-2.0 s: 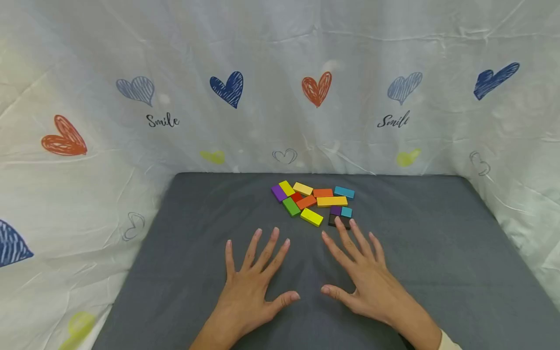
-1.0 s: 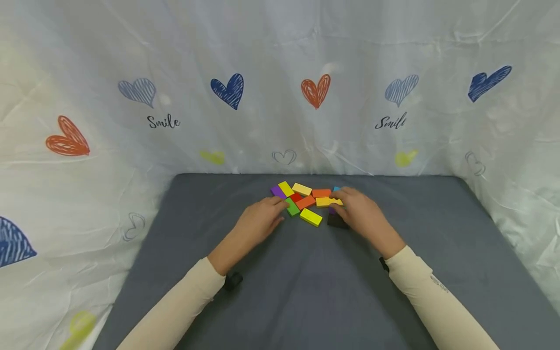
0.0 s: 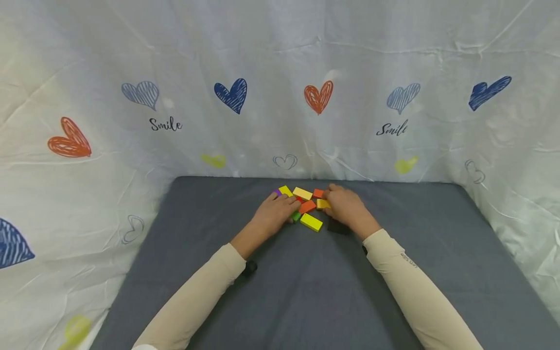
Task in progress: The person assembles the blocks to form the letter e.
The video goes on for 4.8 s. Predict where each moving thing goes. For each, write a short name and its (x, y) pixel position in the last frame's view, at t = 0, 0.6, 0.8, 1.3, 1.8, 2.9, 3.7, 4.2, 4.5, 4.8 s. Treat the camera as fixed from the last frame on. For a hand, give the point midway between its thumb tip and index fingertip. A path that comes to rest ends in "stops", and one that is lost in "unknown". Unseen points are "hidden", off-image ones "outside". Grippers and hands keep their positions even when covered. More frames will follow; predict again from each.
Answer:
green block: (295, 216) (292, 250) (294, 261) (296, 260) (298, 260) (300, 261) (295, 262) stops
long golden-yellow block: (324, 204) (328, 238) (328, 254) (320, 259) (316, 259) stops
left hand: (293, 218) (295, 253) (298, 263) (298, 263) (299, 262) (300, 265) (308, 270) (316, 281) stops
right hand: (322, 207) (323, 241) (323, 257) (318, 263) (312, 262) stops

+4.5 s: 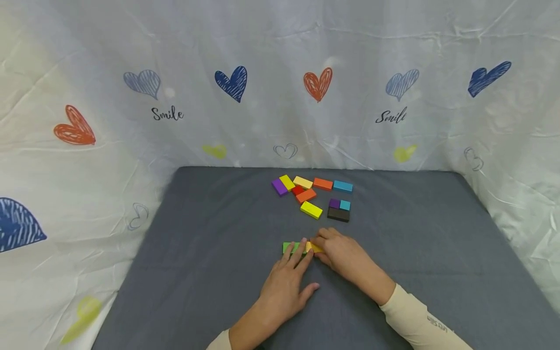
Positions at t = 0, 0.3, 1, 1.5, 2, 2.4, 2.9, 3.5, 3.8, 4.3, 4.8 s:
black block: (339, 214) (339, 214) (339, 214) (339, 214) (335, 215) (336, 214) (335, 211) (323, 220) (321, 223) (326, 216) (331, 218)
right hand: (311, 250) (311, 251) (311, 251) (328, 228) (338, 217) (336, 217) (336, 213) (323, 223) (320, 225) (324, 218) (327, 218)

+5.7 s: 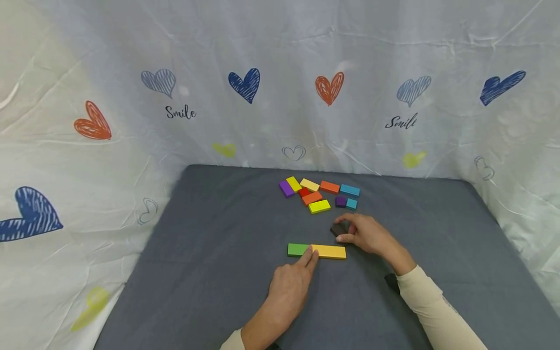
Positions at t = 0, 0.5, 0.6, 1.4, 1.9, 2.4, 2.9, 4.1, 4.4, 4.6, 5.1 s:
blue rectangular block: (350, 190) (350, 190) (350, 190) (350, 190) (350, 190) (350, 190) (350, 190) (353, 190) (360, 192) stops
right hand: (334, 231) (334, 233) (334, 233) (335, 233) (337, 231) (346, 223) (355, 202) (355, 191) (363, 194) (367, 196) (362, 198)

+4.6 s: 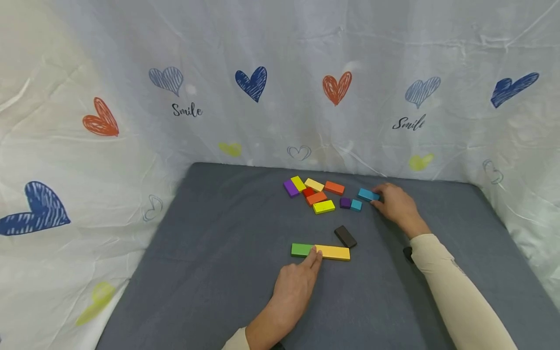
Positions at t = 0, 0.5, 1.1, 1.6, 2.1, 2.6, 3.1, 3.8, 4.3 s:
blue rectangular block: (368, 195) (365, 196) (343, 205) (330, 215) (323, 222) stops
right hand: (372, 198) (368, 199) (346, 208) (332, 218) (325, 225) (325, 226) (326, 227) (326, 226) (325, 222)

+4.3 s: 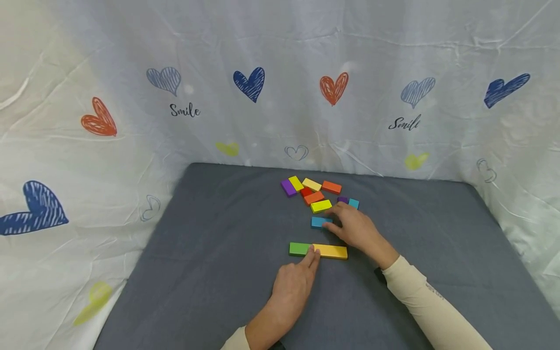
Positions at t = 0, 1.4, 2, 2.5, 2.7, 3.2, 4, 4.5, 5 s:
bright yellow block: (321, 205) (321, 206) (321, 206) (320, 204) (320, 204) (321, 203) (315, 202) (309, 204) (303, 208)
right hand: (322, 221) (322, 207) (322, 207) (320, 204) (321, 205) (321, 205) (317, 205) (309, 207) (305, 210)

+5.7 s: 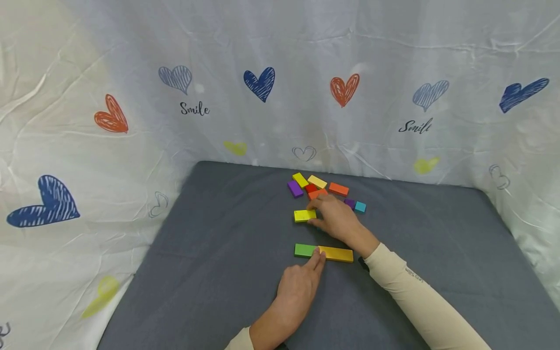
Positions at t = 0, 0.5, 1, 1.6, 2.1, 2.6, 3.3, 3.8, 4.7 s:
right hand: (306, 218) (306, 222) (306, 225) (307, 226) (308, 226) (308, 227) (308, 227) (309, 226) (331, 224)

